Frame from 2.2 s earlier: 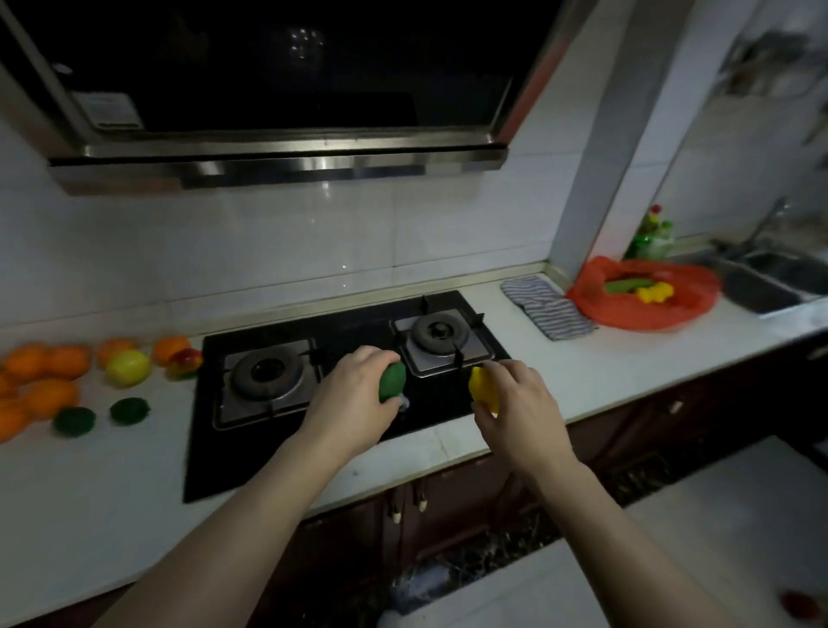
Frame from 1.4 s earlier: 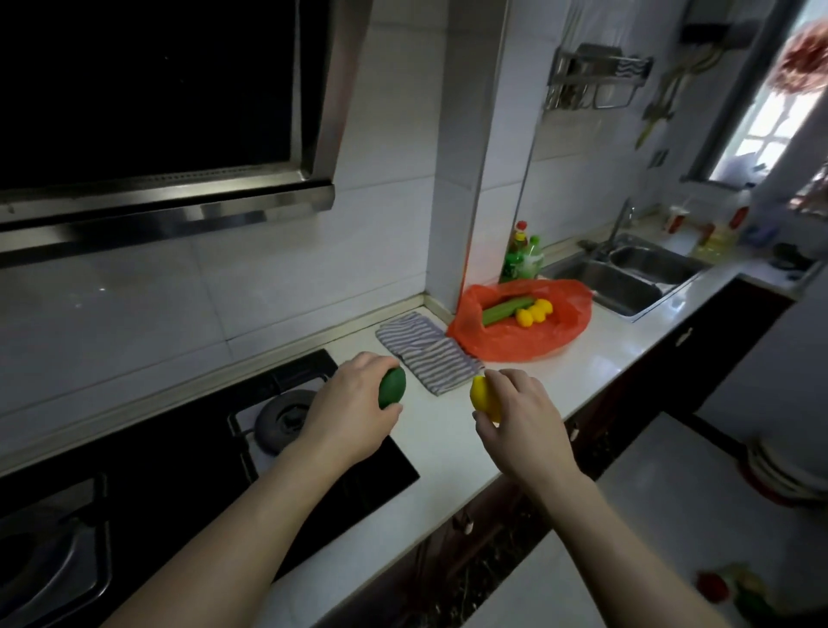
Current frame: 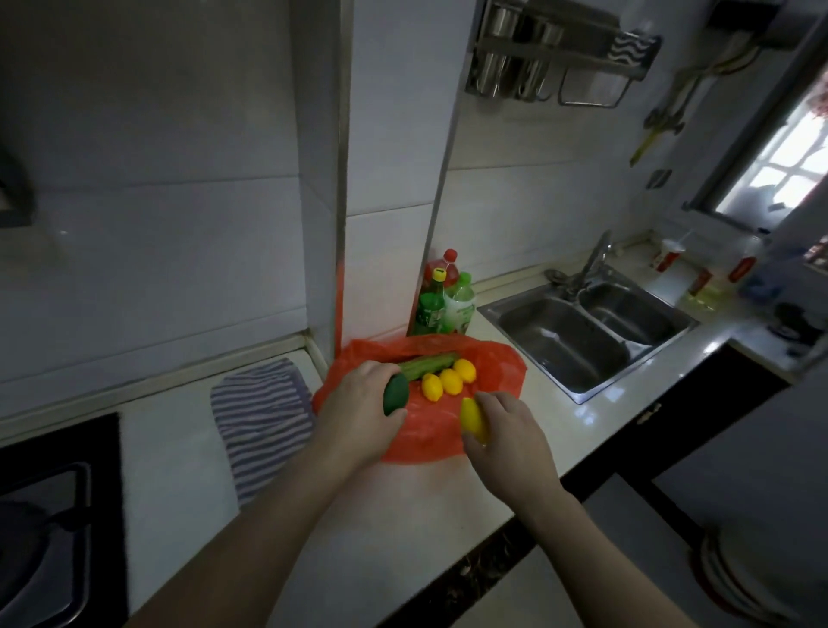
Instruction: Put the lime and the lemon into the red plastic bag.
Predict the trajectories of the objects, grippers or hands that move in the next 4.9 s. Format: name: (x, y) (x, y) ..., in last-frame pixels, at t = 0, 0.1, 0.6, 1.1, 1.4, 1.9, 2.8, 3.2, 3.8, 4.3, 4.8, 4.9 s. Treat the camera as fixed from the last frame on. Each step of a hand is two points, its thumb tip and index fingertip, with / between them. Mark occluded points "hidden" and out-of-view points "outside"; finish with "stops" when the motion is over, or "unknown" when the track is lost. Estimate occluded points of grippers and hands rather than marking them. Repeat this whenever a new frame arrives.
dark green lime: (395, 392) (404, 382) (433, 363) (408, 388) (403, 406) (400, 414) (399, 400) stops
small yellow lemon: (472, 417) (473, 403) (472, 373) (432, 394) (422, 411) (421, 419) (414, 397) stops
left hand: (408, 405)/(403, 366) (416, 392)/(411, 356) (450, 368)/(437, 341) (421, 387)/(409, 368) (413, 405)/(404, 384) (400, 417)/(395, 390) (402, 404)/(395, 379) (408, 396)/(396, 373) (435, 363)/(416, 346) (501, 378)/(472, 351) (496, 429)/(459, 395) (479, 461)/(436, 419)
right hand: (463, 427)/(472, 398) (464, 413)/(474, 382) (473, 381)/(471, 359) (432, 395)/(429, 376) (421, 413)/(418, 396) (435, 424)/(416, 398) (418, 401)/(413, 376) (426, 397)/(419, 378) (467, 360)/(460, 334) (544, 362)/(530, 332) (562, 388)/(546, 342) (551, 413)/(534, 363)

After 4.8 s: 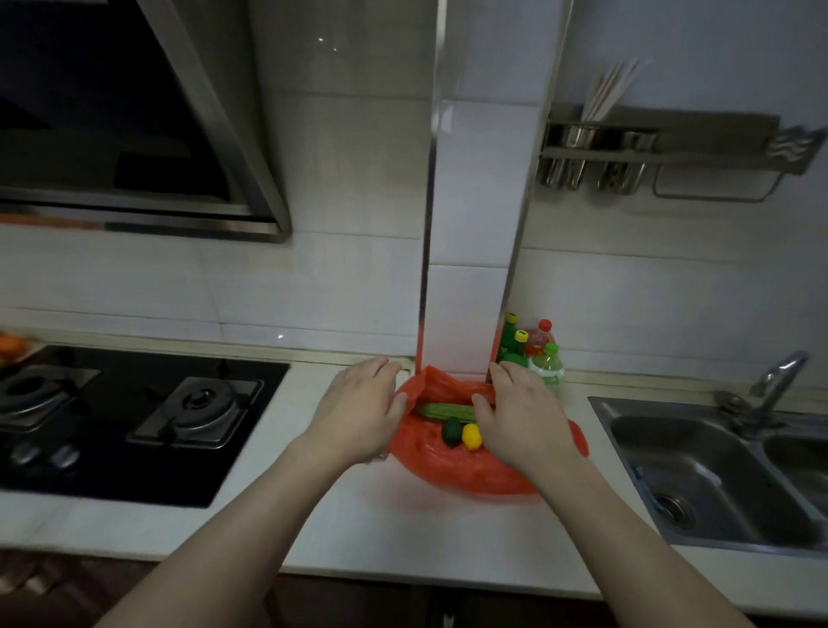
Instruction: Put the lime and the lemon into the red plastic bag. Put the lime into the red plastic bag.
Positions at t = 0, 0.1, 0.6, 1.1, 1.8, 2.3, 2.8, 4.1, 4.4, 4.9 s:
left hand: (404, 390)/(399, 365) (373, 392)/(369, 365) (199, 416)/(198, 375) (132, 377)/(127, 350) outside outside outside outside outside outside
right hand: (478, 392)/(492, 362) (446, 395)/(464, 367) (280, 413)/(311, 398) (224, 360)/(251, 341) (44, 336)/(75, 311) outside outside outside outside outside

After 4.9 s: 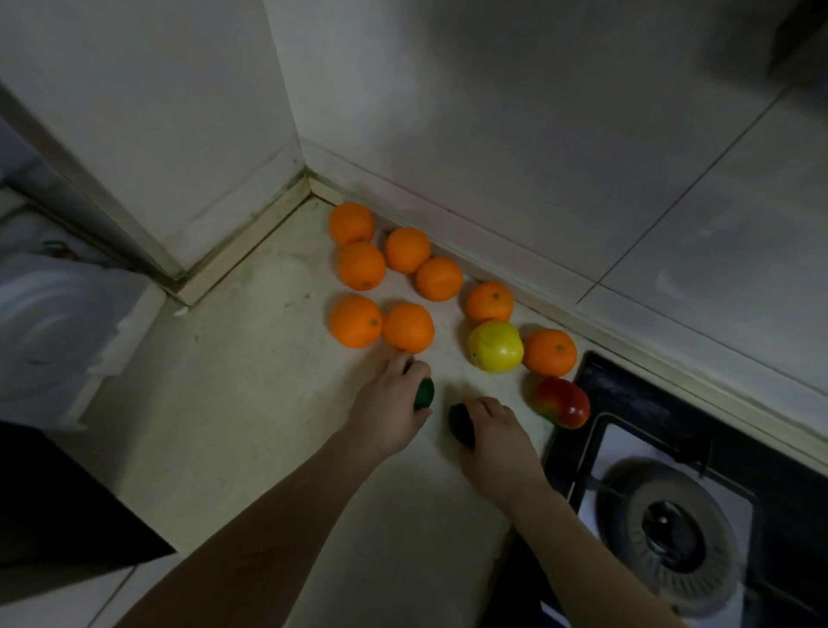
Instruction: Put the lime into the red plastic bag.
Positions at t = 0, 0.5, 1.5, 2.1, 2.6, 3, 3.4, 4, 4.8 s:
dark green lime: (422, 392) (413, 417) outside hidden hidden hidden hidden hidden hidden
dark green lime: (462, 423) (480, 435) outside hidden hidden hidden hidden hidden hidden
left hand: (434, 412)/(430, 377) (424, 440)/(425, 401) outside unknown
right hand: (464, 439)/(458, 398) (472, 462)/(486, 404) unknown

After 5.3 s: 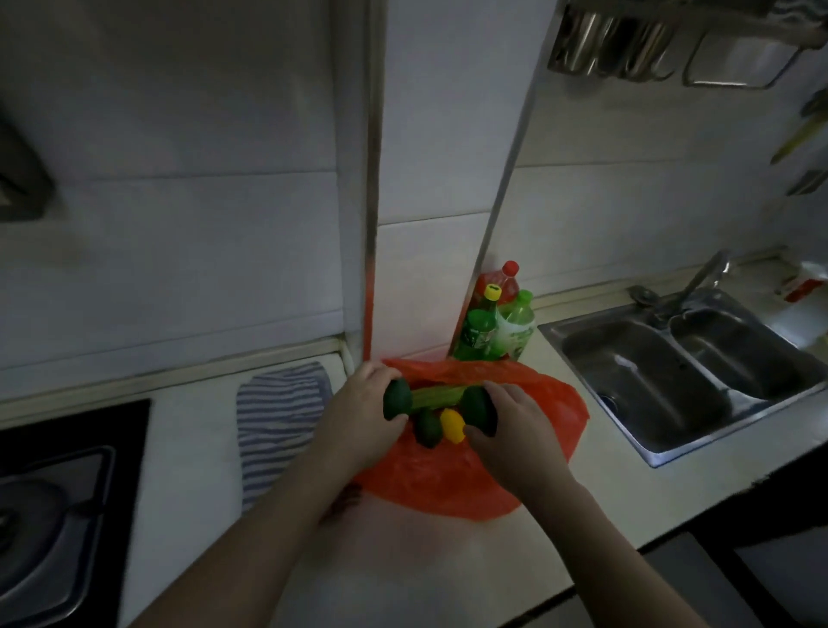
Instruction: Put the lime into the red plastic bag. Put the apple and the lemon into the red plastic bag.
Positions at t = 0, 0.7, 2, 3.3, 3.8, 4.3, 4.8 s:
dark green lime: (396, 399) (411, 421) (383, 431) hidden hidden (383, 448) (383, 448)
dark green lime: (477, 408) (437, 413) (398, 431) (410, 436) stops
left hand: (404, 410)/(403, 377) (412, 433)/(409, 406) (387, 446)/(386, 409) (432, 401)/(422, 368) (439, 493)/(424, 443) outside/(417, 601) outside
right hand: (466, 421)/(480, 374) (434, 423)/(435, 395) (395, 451)/(401, 420) (524, 398)/(527, 361) (554, 526)/(553, 473) outside/(586, 540) outside

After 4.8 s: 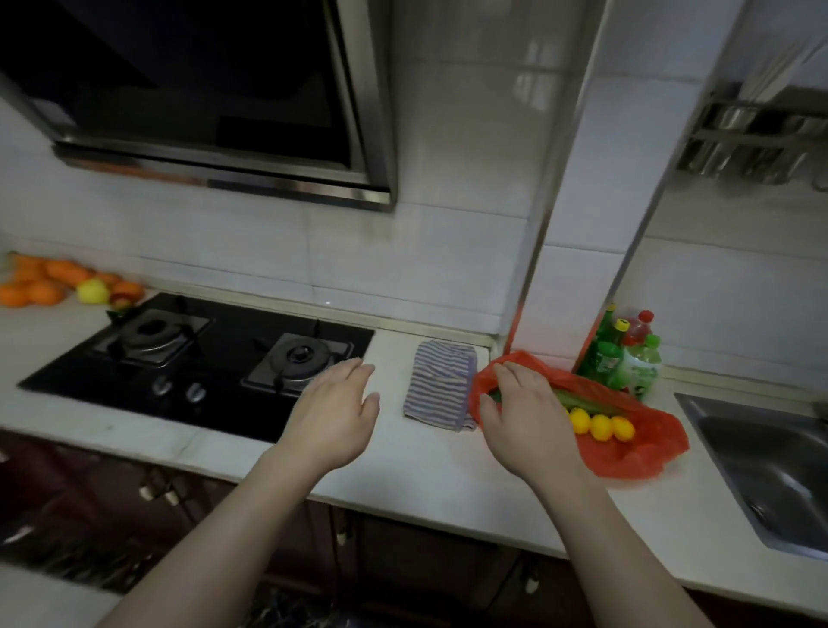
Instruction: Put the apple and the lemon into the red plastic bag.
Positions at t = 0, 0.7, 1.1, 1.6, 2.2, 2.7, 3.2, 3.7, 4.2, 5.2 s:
large pear-shaped yellow fruit: (93, 291) (93, 291) (93, 291) (93, 291) (93, 291) (93, 291) (93, 291) (98, 290) (68, 271) outside
red apple: (122, 302) (122, 302) (122, 302) (122, 302) (122, 302) (122, 302) (122, 302) (120, 301) (98, 279) outside
left hand: (375, 390)/(370, 360) (92, 365)/(101, 339) (33, 325)/(41, 307) outside outside outside (56, 268)/(66, 258) (93, 292)/(100, 278) (59, 275)/(66, 258) outside
right hand: (487, 395)/(498, 368) (200, 356)/(227, 332) (151, 313)/(174, 300) (77, 273)/(100, 262) outside (1, 266)/(27, 260) (90, 278)/(110, 275) (104, 301)/(119, 290) (83, 281)/(98, 267) outside

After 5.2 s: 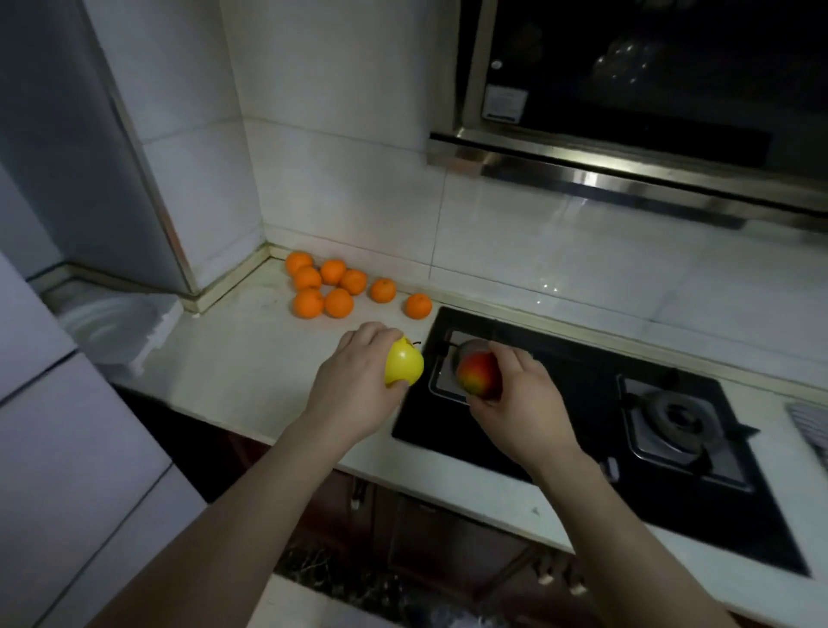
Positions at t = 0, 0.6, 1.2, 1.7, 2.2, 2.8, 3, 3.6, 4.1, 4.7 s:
large pear-shaped yellow fruit: (401, 363) (740, 459) outside outside outside outside outside outside outside outside
red apple: (479, 374) outside outside outside outside outside outside outside outside outside
left hand: (404, 382)/(399, 334) (752, 490)/(753, 425) outside outside outside outside outside outside outside outside
right hand: (468, 394)/(485, 342) outside outside outside outside outside outside outside outside outside

